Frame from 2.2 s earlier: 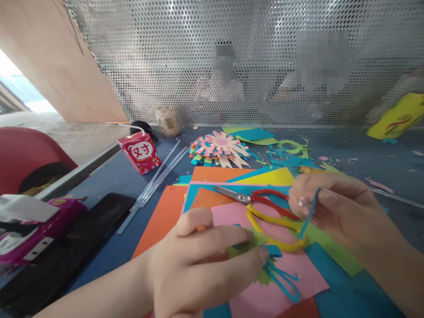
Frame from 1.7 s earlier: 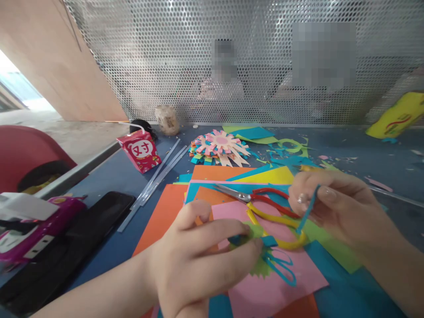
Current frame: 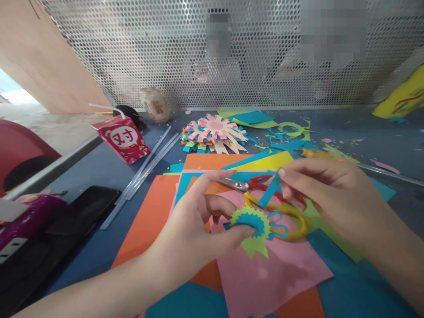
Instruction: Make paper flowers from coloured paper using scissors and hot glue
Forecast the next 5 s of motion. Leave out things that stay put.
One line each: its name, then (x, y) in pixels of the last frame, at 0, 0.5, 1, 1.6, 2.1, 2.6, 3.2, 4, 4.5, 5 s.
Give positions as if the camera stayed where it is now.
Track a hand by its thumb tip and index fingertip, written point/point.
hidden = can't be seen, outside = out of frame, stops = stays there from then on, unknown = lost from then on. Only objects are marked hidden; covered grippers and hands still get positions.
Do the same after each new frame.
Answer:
green and blue paper flower: (250, 225) (247, 223) (255, 230) (245, 224) (243, 215) (242, 212) (240, 208) (253, 223) (251, 221) (252, 220)
blue paper strip: (271, 190) (285, 191) hidden (280, 208) (265, 187) (263, 187) (248, 179) (238, 275) (232, 272) (228, 275)
left hand: (254, 228)/(235, 180) (243, 225)/(243, 182) (235, 256)/(262, 240) (241, 228)/(230, 179) (247, 214)/(228, 177) (247, 212)/(230, 180) (245, 209)/(226, 176) (233, 222)/(243, 191) (246, 244)/(246, 196) (247, 242)/(242, 196)
right hand: (277, 171)/(281, 191) (300, 177)/(296, 188) unknown

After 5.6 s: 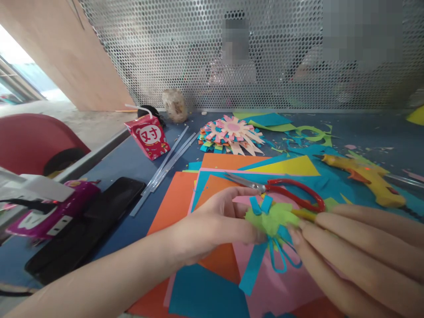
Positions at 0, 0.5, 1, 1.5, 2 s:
green and blue paper flower: (275, 219) (276, 218) (290, 196) (280, 196) (278, 196)
blue paper strip: (253, 268) (256, 267) (272, 236) (266, 226) (262, 228)
left hand: (272, 239)/(265, 196) (273, 240)/(265, 196) (280, 249)/(264, 187) (272, 223)/(257, 183) (276, 218)/(258, 185)
right hand: (323, 272)/(290, 253) (320, 273)/(289, 255) (342, 257)/(309, 233) (322, 244)/(301, 227) (316, 237)/(297, 224)

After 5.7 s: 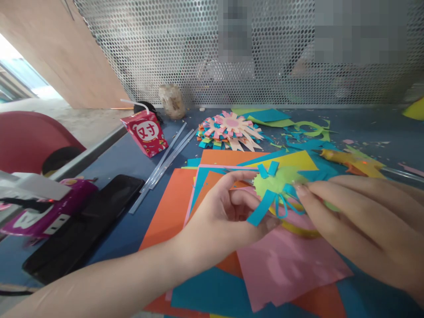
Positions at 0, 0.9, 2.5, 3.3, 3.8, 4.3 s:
green and blue paper flower: (276, 183) (270, 192) (264, 204) (268, 193) (269, 199) (272, 208)
blue paper strip: (261, 208) (264, 223) (256, 191) (261, 165) (265, 173) (273, 183)
left hand: (283, 219)/(259, 178) (286, 235)/(259, 182) (254, 194)/(240, 167) (264, 203)/(252, 180) (264, 206)/(256, 186) (263, 216)/(259, 192)
right hand: (300, 216)/(296, 203) (300, 211)/(291, 207) (280, 208)/(271, 205) unknown

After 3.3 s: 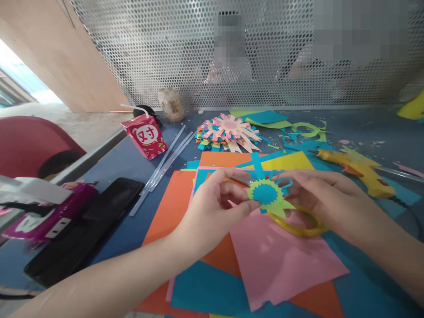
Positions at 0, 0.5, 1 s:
green and blue paper flower: (265, 193) (266, 199) (269, 208)
blue paper strip: (257, 167) (262, 174) (270, 184)
left hand: (261, 203)/(249, 181) (261, 207)/(253, 187) (260, 216)/(256, 193)

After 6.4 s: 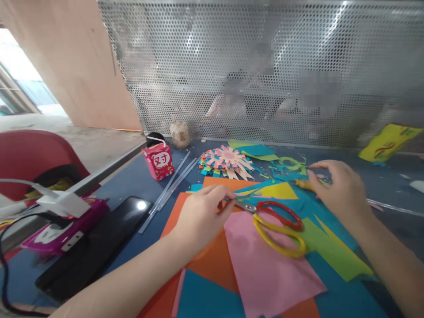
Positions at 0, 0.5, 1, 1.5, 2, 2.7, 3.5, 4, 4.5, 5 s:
green and blue paper flower: (237, 197) (252, 211) (250, 204) (251, 206) (251, 206) (251, 208) (252, 210) (253, 209) (258, 214) (259, 214)
blue paper strip: (252, 189) (259, 191) (262, 211) (261, 215) (263, 214) (263, 215) (264, 216) (265, 218) hidden hidden
yellow hot glue gun: (315, 185) (324, 193) stops
left hand: (228, 200)/(232, 201) (241, 214)/(241, 213) (242, 211)/(246, 212) (243, 214)/(247, 214) (243, 215)/(245, 217) (242, 215)/(245, 218) (245, 218)/(247, 219) (245, 219)/(248, 218) (245, 216)/(246, 217) (257, 220)/(248, 217)
right hand: (309, 172)/(314, 170) (266, 213)/(271, 192) (271, 220)/(264, 208) (270, 221)/(261, 211) (272, 222)/(267, 213) (276, 219)/(270, 214) (269, 219)/(267, 211) (273, 222)/(265, 214) (270, 214)/(271, 195) (264, 215)/(265, 216)

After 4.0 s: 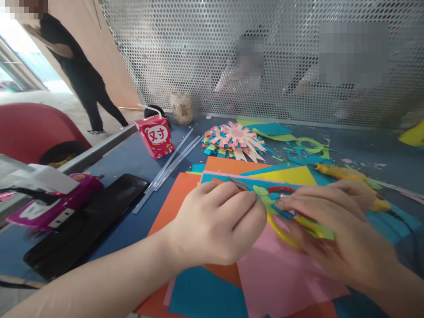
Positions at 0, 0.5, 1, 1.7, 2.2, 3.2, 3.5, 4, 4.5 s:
green and blue paper flower: (265, 198) (271, 204) (272, 203) (269, 222) (269, 222) (279, 205) (274, 209) (272, 212) (272, 215)
left hand: (254, 210)/(258, 208) (253, 205)/(254, 206) (269, 211)/(256, 206) (269, 207)/(266, 195) (266, 207)/(263, 195) (259, 195)/(259, 190) (267, 206)/(266, 194) (262, 223)/(263, 200) (264, 224)/(264, 204)
right hand: (290, 215)/(283, 205) (287, 205)/(292, 180) (278, 204)/(279, 206) (273, 221)/(271, 220) (275, 221)/(273, 220) (302, 220)/(290, 218) (305, 245)/(278, 233) (298, 255)/(277, 240) (313, 263)/(281, 238)

